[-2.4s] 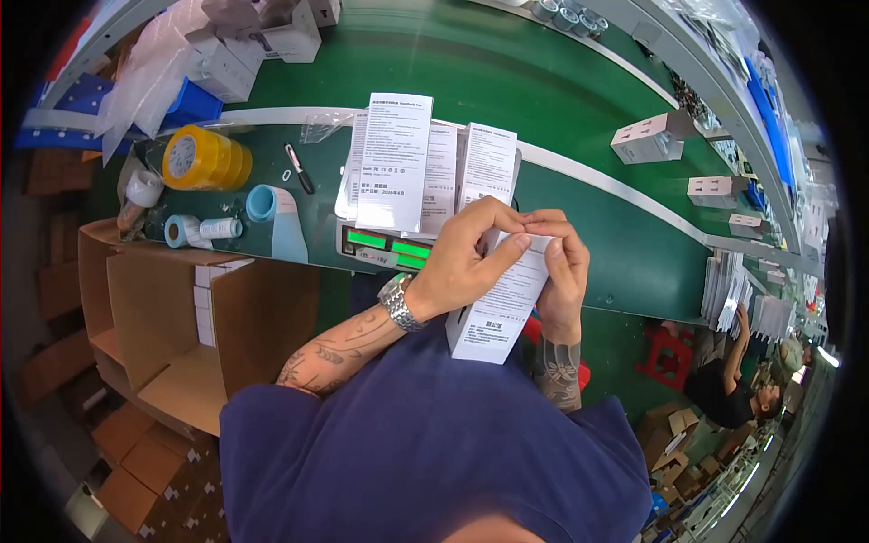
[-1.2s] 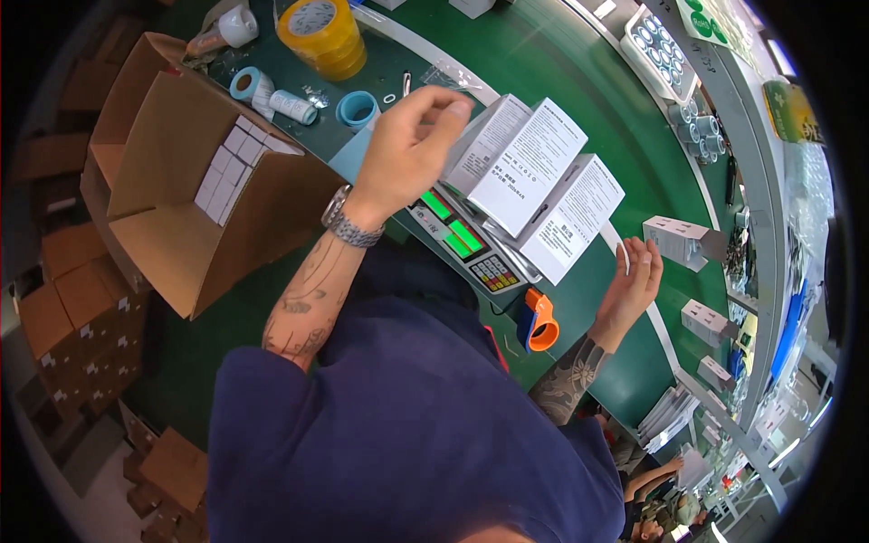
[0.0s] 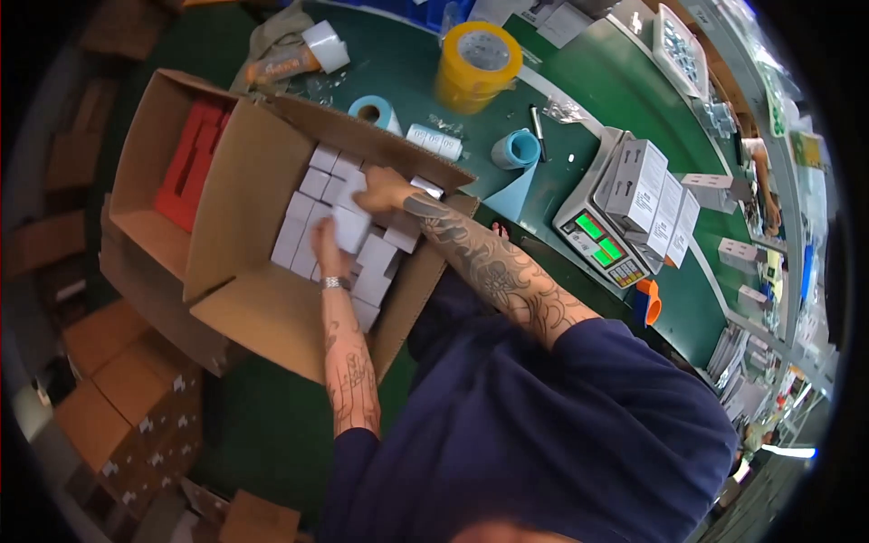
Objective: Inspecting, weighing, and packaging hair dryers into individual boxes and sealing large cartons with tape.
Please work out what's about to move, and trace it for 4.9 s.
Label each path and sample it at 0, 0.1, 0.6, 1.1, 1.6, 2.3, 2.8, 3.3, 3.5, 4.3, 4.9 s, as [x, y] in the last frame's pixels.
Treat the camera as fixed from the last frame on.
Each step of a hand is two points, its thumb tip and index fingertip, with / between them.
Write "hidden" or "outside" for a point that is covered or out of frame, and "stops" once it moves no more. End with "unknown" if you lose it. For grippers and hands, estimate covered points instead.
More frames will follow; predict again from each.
white hair dryer box: [353, 197] [388, 210] hidden hidden hidden hidden hidden hidden hidden hidden hidden
white hair dryer box: [348, 228] [376, 234] hidden hidden hidden hidden hidden hidden hidden hidden hidden
white hair dryer box: [634, 185] [634, 185] [634, 185] [590, 108] [279, 283] hidden hidden hidden hidden hidden hidden
white hair dryer box: [665, 214] [665, 214] [665, 214] [659, 155] [303, 257] hidden hidden hidden hidden hidden hidden
white hair dryer box: [684, 228] [684, 228] [669, 229] [691, 140] [324, 231] hidden hidden hidden hidden hidden hidden
white hair dryer box: [709, 191] [709, 191] [709, 191] [709, 191] [709, 191] [709, 191] [709, 207] [676, 268] [665, 253] [683, 179] [683, 179]
white hair dryer box: hidden hidden hidden hidden hidden hidden hidden [590, 22] [590, 22] [558, 19] [685, 174]
left hand: [328, 221]/[330, 215] [359, 220]/[362, 217] [574, 162]/[571, 143] [648, 173]/[584, 99] [254, 300]/[245, 297] [291, 272]/[287, 274] [689, 223]/[693, 165] [676, 231]/[673, 195] [665, 207]/[665, 192] [544, 18]/[542, 16] [659, 158]/[658, 117]
right hand: [358, 204]/[372, 197] [370, 220]/[384, 213] [666, 219]/[673, 233] [668, 183]/[664, 161] [315, 221]/[331, 222] [682, 172]/[695, 171] [709, 243]/[738, 191] [688, 229]/[686, 219] [673, 217]/[675, 210] [661, 161]/[669, 151] [657, 190]/[672, 147]

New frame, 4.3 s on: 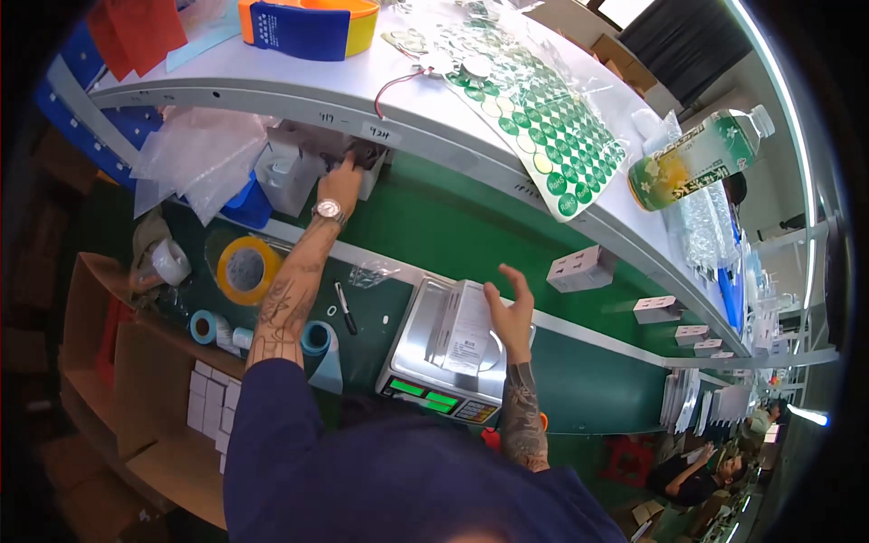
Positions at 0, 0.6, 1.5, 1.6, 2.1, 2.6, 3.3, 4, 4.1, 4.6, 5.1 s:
white hair dryer box: [361, 168] [415, 361] [442, 414] [457, 410] [518, 353] stops
white hair dryer box: [287, 179] [287, 179] [287, 179] [287, 179] [337, 227] [432, 411] [441, 406] [525, 340] [530, 342] stops
white hair dryer box: [581, 269] [581, 269] [581, 269] [581, 269] [581, 269] [581, 269] [581, 269] [442, 239] [424, 281] [489, 389] [448, 435]
left hand: [350, 172]/[351, 168] [381, 352]/[353, 317] [443, 364]/[440, 356] [449, 360]/[449, 349] [334, 243]/[336, 227] [429, 415]/[423, 366] [422, 384]/[422, 371] [392, 223]/[388, 214] [337, 266]/[329, 255] [462, 389]/[470, 350] [447, 393]/[439, 372]
right hand: [490, 289]/[500, 273] [417, 368]/[452, 299] [451, 386]/[462, 359] [471, 386]/[491, 350] [471, 341]/[520, 285] [442, 401]/[452, 359] [438, 412]/[454, 365] [520, 352]/[544, 325] [534, 350]/[552, 327] [469, 419]/[513, 354] [463, 391]/[467, 379]

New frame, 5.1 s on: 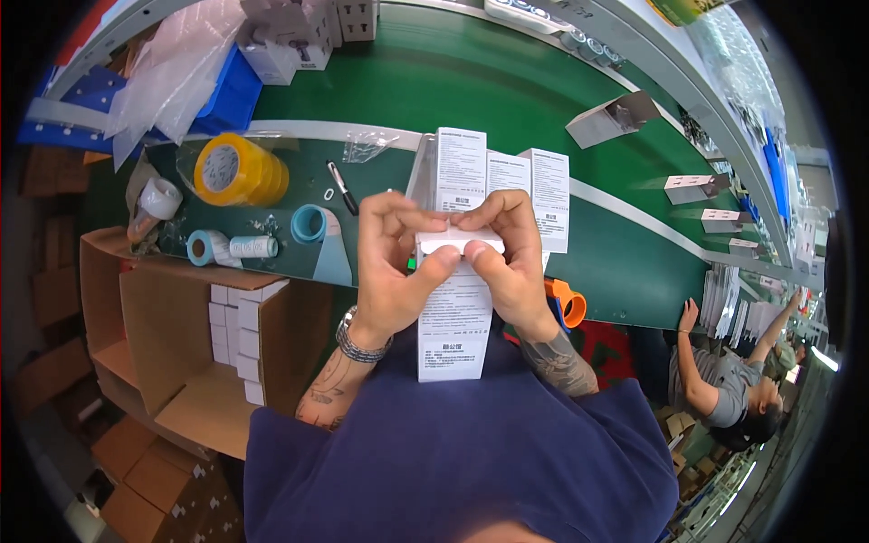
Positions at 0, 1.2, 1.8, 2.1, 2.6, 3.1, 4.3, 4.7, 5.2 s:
white hair dryer box: [455, 307] [563, 197] [563, 197] [563, 197] [563, 197] [563, 197] [562, 191] [162, 330] [241, 281]
white hair dryer box: [270, 57] [377, 202] [441, 299] [448, 296] [442, 313] [523, 213] [510, 207] [142, 378] [233, 305]
left hand: [445, 246]/[430, 218] [288, 106]/[273, 140] [431, 269]/[396, 236] [436, 247]/[411, 214] [429, 247]/[423, 242] [388, 168]/[392, 159] [501, 236]/[489, 213] [145, 413]/[139, 368] [244, 295]/[243, 299]
right hand: [467, 244]/[469, 226] [474, 226]/[468, 87] [438, 243]/[450, 214] [454, 239]/[459, 221] [457, 281]/[452, 241] [632, 314]/[644, 290] [550, 214]/[573, 202] [166, 369]/[165, 307] [222, 307]/[233, 296]

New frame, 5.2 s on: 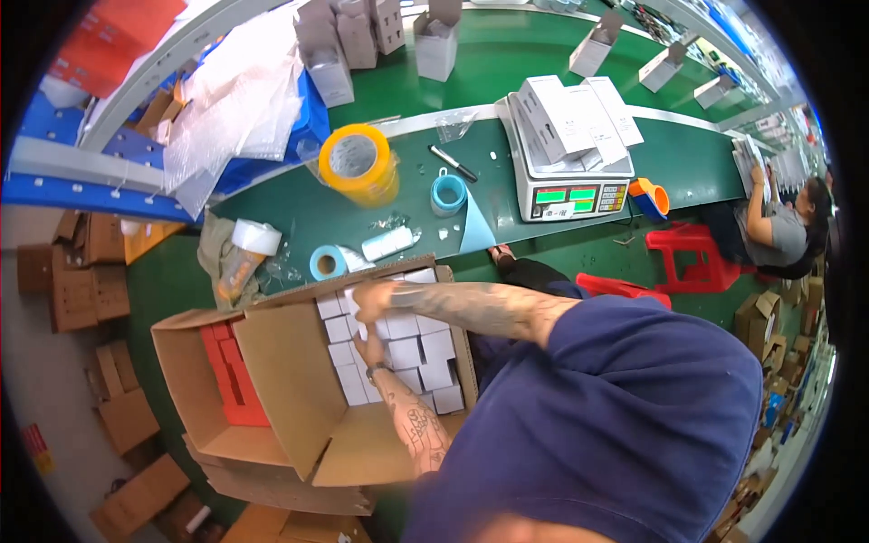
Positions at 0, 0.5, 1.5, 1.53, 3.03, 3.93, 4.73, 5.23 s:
white hair dryer box: [553, 118] [553, 118] [335, 346] [331, 368] hidden hidden hidden hidden
white hair dryer box: [592, 125] [592, 125] [406, 251] [385, 287] hidden hidden hidden hidden
white hair dryer box: [615, 111] [615, 111] [461, 176] [428, 220] hidden hidden hidden hidden
white hair dryer box: [436, 48] [436, 48] hidden hidden [373, 64] [701, 173] [726, 149] [718, 183]
left hand: [365, 321]/[361, 329] [354, 252]/[343, 239] [386, 437]/[315, 402] [369, 452]/[305, 423] [379, 499]/[368, 504] [649, 233]/[646, 184] [626, 210]/[625, 197] [616, 166]/[611, 159]
right hand: [365, 321]/[370, 310] [632, 123]/[651, 127] [425, 199]/[390, 209] [390, 223]/[369, 237] [379, 82]/[384, 48] [724, 176]/[689, 123] [718, 160]/[726, 152] [727, 182]/[721, 186]

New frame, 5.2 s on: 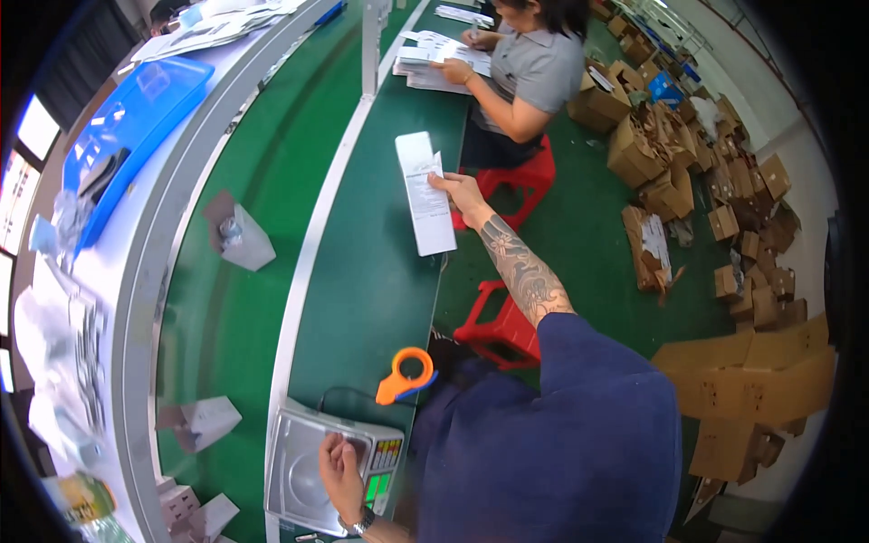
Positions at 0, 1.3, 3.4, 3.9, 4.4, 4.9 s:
white hair dryer box: [428, 201] [390, 127] hidden hidden hidden hidden
white hair dryer box: [205, 421] [205, 421] [442, 237] [406, 124] [399, 116] [399, 116]
white hair dryer box: hidden hidden hidden hidden [355, 287] [391, 135]
left hand: [351, 451]/[341, 437] [305, 501]/[292, 498] [214, 540]/outside [274, 489]/[265, 494] [354, 293]/[347, 291] [364, 425]/[357, 422]
right hand: [433, 174]/[435, 181] [439, 246]/[435, 231] [449, 277]/[463, 237] [402, 140]/[409, 127] [407, 289]/[373, 242] [392, 166]/[392, 148]

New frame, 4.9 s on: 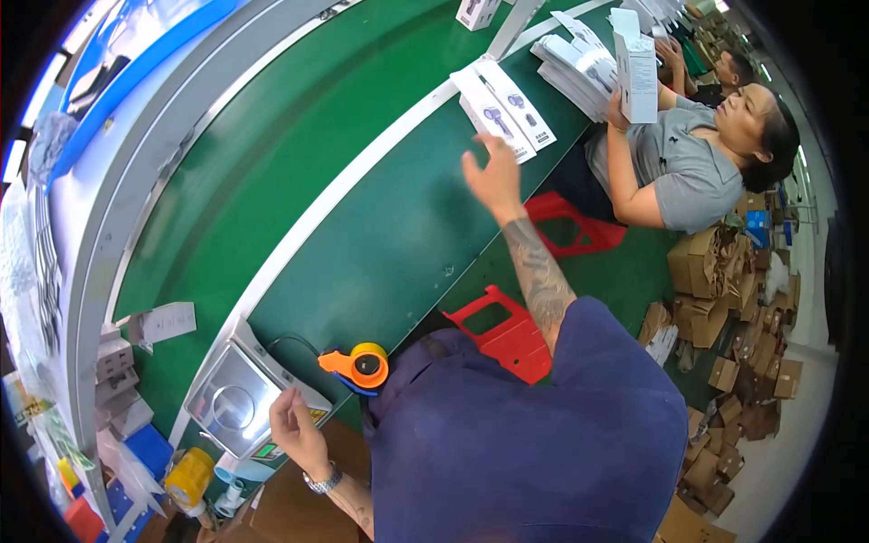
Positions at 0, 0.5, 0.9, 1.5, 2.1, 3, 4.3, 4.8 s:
white hair dryer box: [163, 323] [163, 323] [141, 377] [226, 395] [476, 141] [440, 174] stops
white hair dryer box: hidden [125, 431] [125, 431] [125, 431] [125, 431] [125, 431] [156, 422] [215, 473]
orange and blue tape dispenser: [356, 368] [356, 368] [356, 368] [356, 368] [356, 368] [353, 295] [301, 341] [244, 429]
left hand: [301, 401]/[297, 394] [184, 402]/[163, 398] [155, 348]/[145, 347] [217, 367]/[203, 342] [272, 371]/[270, 357] [192, 433]/[186, 425] [144, 438]/[139, 438] [187, 458]/[152, 454]
right hand: [468, 156]/[479, 138] [398, 306]/[395, 294] [370, 349]/[369, 335] [297, 403]/[282, 342] [483, 175]/[499, 158] [395, 287]/[387, 274] [315, 340]/[307, 313] [246, 476]/[196, 420]

